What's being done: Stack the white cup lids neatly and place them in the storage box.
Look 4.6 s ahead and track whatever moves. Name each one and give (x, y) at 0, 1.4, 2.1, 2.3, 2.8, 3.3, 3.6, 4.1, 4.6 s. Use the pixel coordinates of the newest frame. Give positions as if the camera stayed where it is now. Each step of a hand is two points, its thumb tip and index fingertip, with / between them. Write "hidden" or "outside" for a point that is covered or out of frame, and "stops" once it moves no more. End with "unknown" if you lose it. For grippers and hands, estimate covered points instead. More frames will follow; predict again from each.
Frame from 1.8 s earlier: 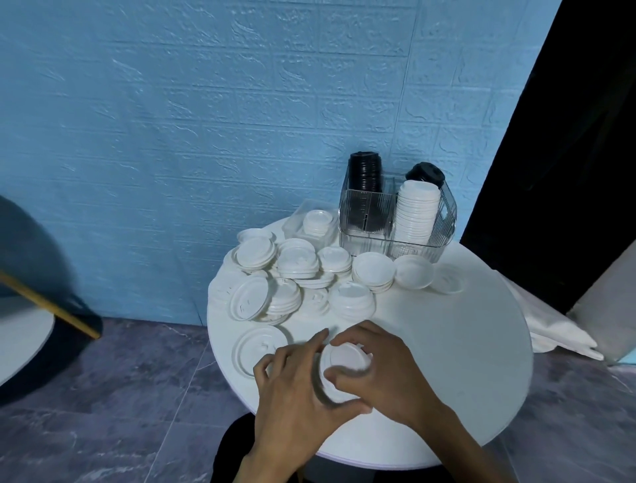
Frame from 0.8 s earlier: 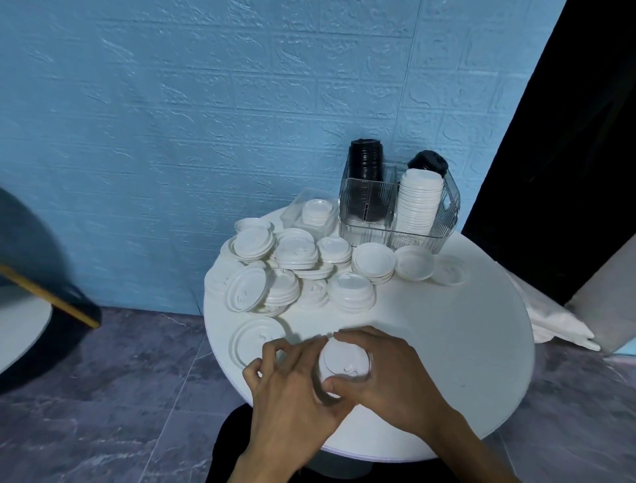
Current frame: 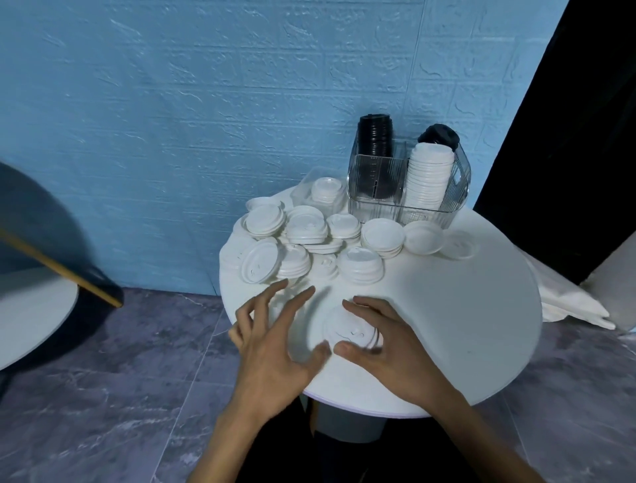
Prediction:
stack of white cup lids: (350, 331) (366, 333) (351, 324) (348, 324) (350, 324) (350, 329) (353, 331) (358, 321) (374, 320)
white cup lid: (275, 307) (349, 321) hidden hidden hidden hidden hidden hidden hidden
white cup lid: (260, 261) (260, 261) (260, 261) (262, 260) (274, 245) (345, 310) (350, 316) hidden hidden
short stack of white lids: (360, 263) (360, 263) (360, 263) (360, 263) (360, 263) (360, 263) (360, 263) (360, 263) (373, 265)
left hand: (333, 344)/(311, 286) (367, 348)/(360, 304) (321, 294)/(302, 265) (285, 287)/(269, 262) (272, 270)/(275, 258) (326, 309)/(326, 294) (339, 311)/(335, 301) (351, 293)/(345, 277) (384, 275)/(372, 253)
right hand: (333, 349)/(341, 304) (338, 372)/(348, 304) (337, 360)/(349, 296) (335, 362)/(350, 296) (335, 359)/(352, 298) (338, 362)/(363, 285) (338, 352)/(358, 290) (347, 337)/(363, 288) (357, 334)/(374, 290)

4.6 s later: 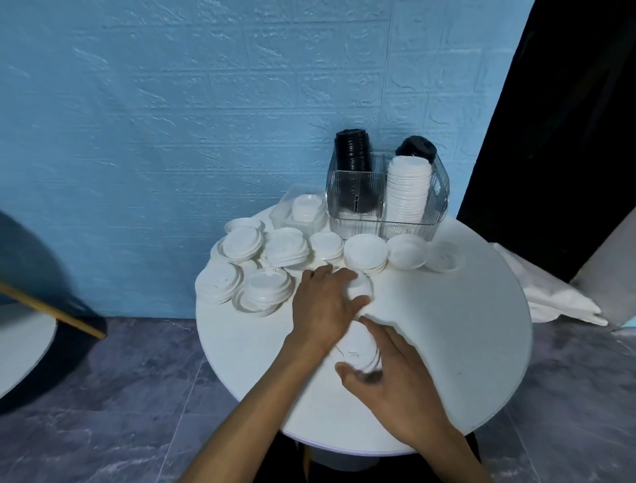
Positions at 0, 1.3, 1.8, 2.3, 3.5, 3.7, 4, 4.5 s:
stack of white cup lids: (358, 349) (360, 359) (359, 362) (358, 351) (363, 358) (363, 357) (357, 349) (366, 354)
short stack of white lids: (356, 286) (344, 345) (343, 348) hidden hidden hidden hidden hidden
white sip lid: hidden (354, 293) (354, 293) (354, 293) (350, 325) (338, 317) (315, 306) (351, 333)
left hand: (367, 296)/(355, 273) (362, 373)/(360, 346) (358, 368)/(355, 334) (358, 300)/(355, 291) (374, 351)/(364, 307) (361, 339)/(346, 302) (336, 316)/(320, 294) (376, 356)/(361, 316)
right hand: (339, 367)/(357, 315) (330, 390)/(344, 318) (326, 395)/(342, 321) (336, 385)/(355, 315) (337, 385)/(356, 320) (338, 385)/(356, 322) (338, 386)/(358, 317) (339, 382)/(368, 306)

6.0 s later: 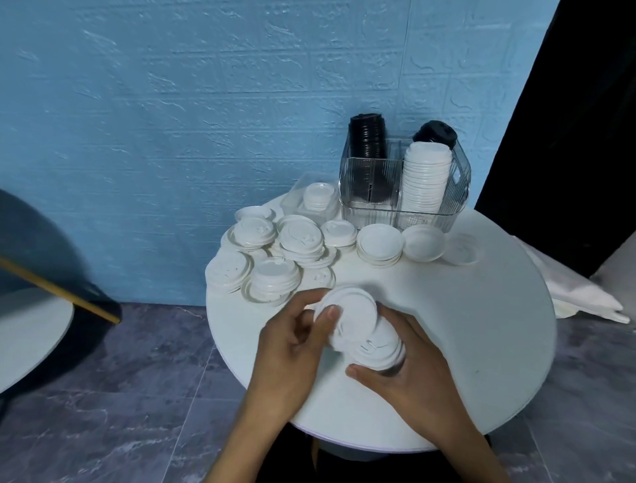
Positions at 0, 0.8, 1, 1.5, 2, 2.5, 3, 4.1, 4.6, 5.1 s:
stack of white cup lids: (376, 351) (372, 347) (373, 347) (377, 344) (372, 345) (367, 345) (365, 344) (369, 344) (363, 339) (363, 337)
white cup lid: (347, 315) (366, 334) (368, 335) (369, 334) (365, 336) hidden hidden hidden hidden hidden
white cup lid: (227, 269) (227, 269) (227, 269) (227, 269) (227, 269) (226, 268) (226, 272) (363, 337) hidden hidden
left hand: (337, 306)/(336, 297) (355, 312)/(348, 314) (355, 310)/(348, 314) (376, 316)/(357, 309) (377, 325)/(362, 313) (236, 285)/(228, 249) (240, 292)/(228, 263) (383, 364)/(371, 327) (305, 272)/(275, 247) (310, 276)/(285, 254)
right hand: (346, 376)/(372, 305) (346, 384)/(380, 294) (346, 383)/(370, 305) (346, 372)/(369, 307) (360, 374)/(373, 313) (360, 373)/(370, 320) (356, 381)/(367, 320) (354, 378)/(370, 314) (349, 379)/(368, 316) (350, 375)/(363, 315)

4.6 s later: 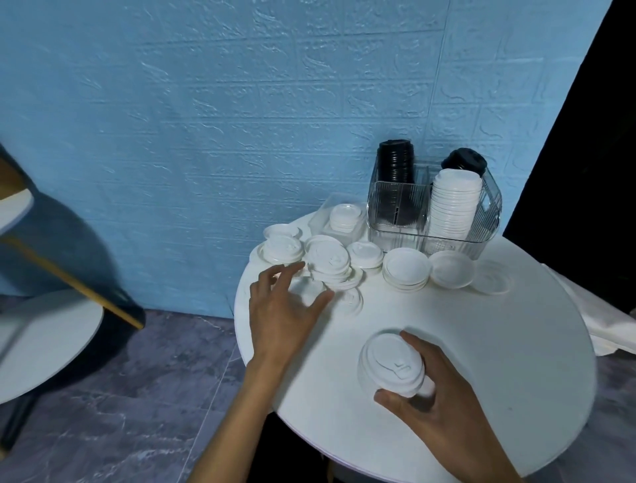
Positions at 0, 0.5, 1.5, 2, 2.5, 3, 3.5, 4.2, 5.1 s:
stack of white cup lids: (392, 365) (391, 363) (379, 335) (377, 336) (371, 334) (378, 334) (380, 334) (373, 334) (380, 334)
short stack of white lids: (307, 290) (310, 290) (371, 324) (371, 329) hidden hidden hidden hidden hidden
short stack of white lids: hidden hidden (305, 297) (305, 297) (308, 297) (344, 298) (376, 327) hidden hidden
white cup lid: (294, 314) (294, 314) (294, 314) (294, 314) (294, 314) (294, 314) (294, 314) (306, 312) (380, 319)
left hand: (332, 293)/(304, 267) (337, 297)/(313, 274) (392, 349)/(387, 321) (392, 346)/(390, 322) (333, 301)/(301, 272) (365, 314)/(347, 285) (397, 352)/(389, 321) (315, 334)/(317, 319) (361, 301)/(353, 292)
right hand: (375, 405)/(397, 342) (376, 401)/(392, 341) (363, 362)/(377, 301) (364, 357)/(377, 309) (361, 363)/(377, 311) (362, 361)/(378, 308) (372, 358)/(381, 304) (362, 362)/(382, 305) (364, 364)/(394, 293)

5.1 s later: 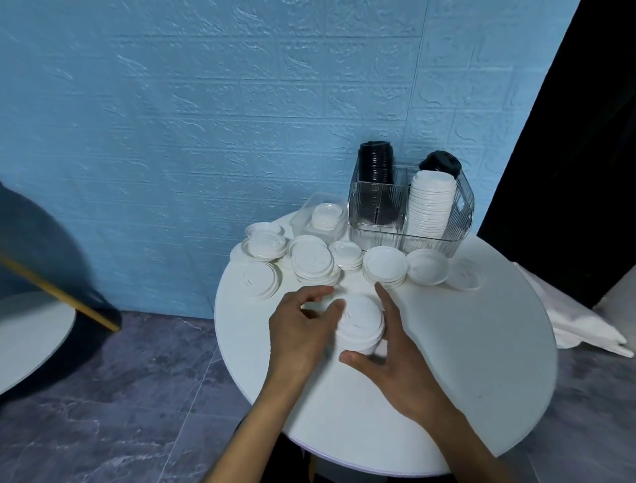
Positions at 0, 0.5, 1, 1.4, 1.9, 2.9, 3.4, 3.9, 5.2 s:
short stack of white lids: (311, 260) (311, 260) (311, 260) (320, 256) (331, 250) (352, 315) (353, 318) hidden hidden
white cup lid: (323, 278) (323, 278) (323, 278) (323, 278) (323, 278) (323, 278) (323, 278) (319, 273) (358, 308)
left hand: (341, 298)/(333, 289) (336, 308)/(343, 297) (325, 273)/(322, 269) (343, 269)/(325, 241) (345, 262)/(334, 235) (369, 324)/(369, 305) (365, 326)/(365, 306) (316, 286)/(323, 265) (352, 292)/(341, 288)
right hand: (343, 359)/(372, 289) (342, 355)/(361, 297) (343, 357)/(362, 299) (343, 356)/(361, 298) (343, 355)/(363, 296) (339, 356)/(363, 296) (342, 357)/(363, 299) (342, 356)/(364, 300) (341, 359)/(380, 287)

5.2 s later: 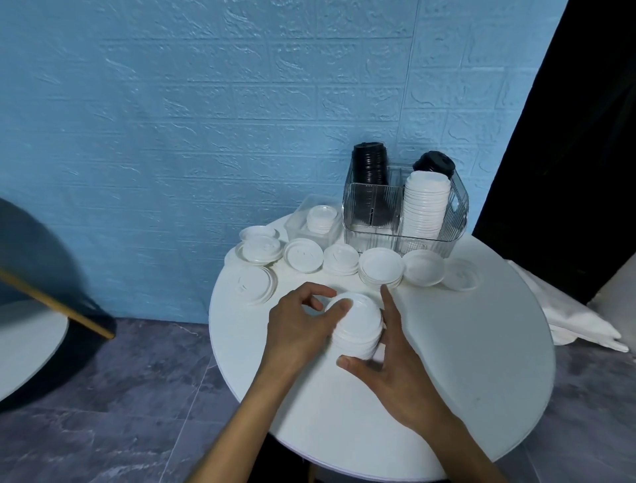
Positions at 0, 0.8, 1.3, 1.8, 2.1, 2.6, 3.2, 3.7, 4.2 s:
stack of white cup lids: (356, 332) (352, 330) (357, 328) (362, 335) (359, 331) (357, 327) (341, 326) (342, 325) (349, 333)
white sip lid: (323, 297) (323, 297) (323, 307) (364, 319) (360, 316) (354, 326) hidden hidden hidden
short stack of white lids: (254, 285) (254, 285) (254, 285) (254, 285) (254, 285) (254, 285) (257, 285) (268, 288) (345, 307)
left hand: (348, 296)/(336, 292) (332, 294)/(344, 295) (333, 325)/(334, 289) (381, 343)/(379, 295) (380, 340)/(375, 295) (373, 344)/(366, 283) (277, 295)/(251, 277) (280, 298)/(260, 282) (351, 327)/(342, 293)
right hand: (338, 364)/(376, 289) (338, 363)/(361, 300) (342, 364)/(367, 301) (339, 365)/(377, 293) (338, 362)/(370, 294) (340, 357)/(364, 297) (329, 360)/(353, 298) stops

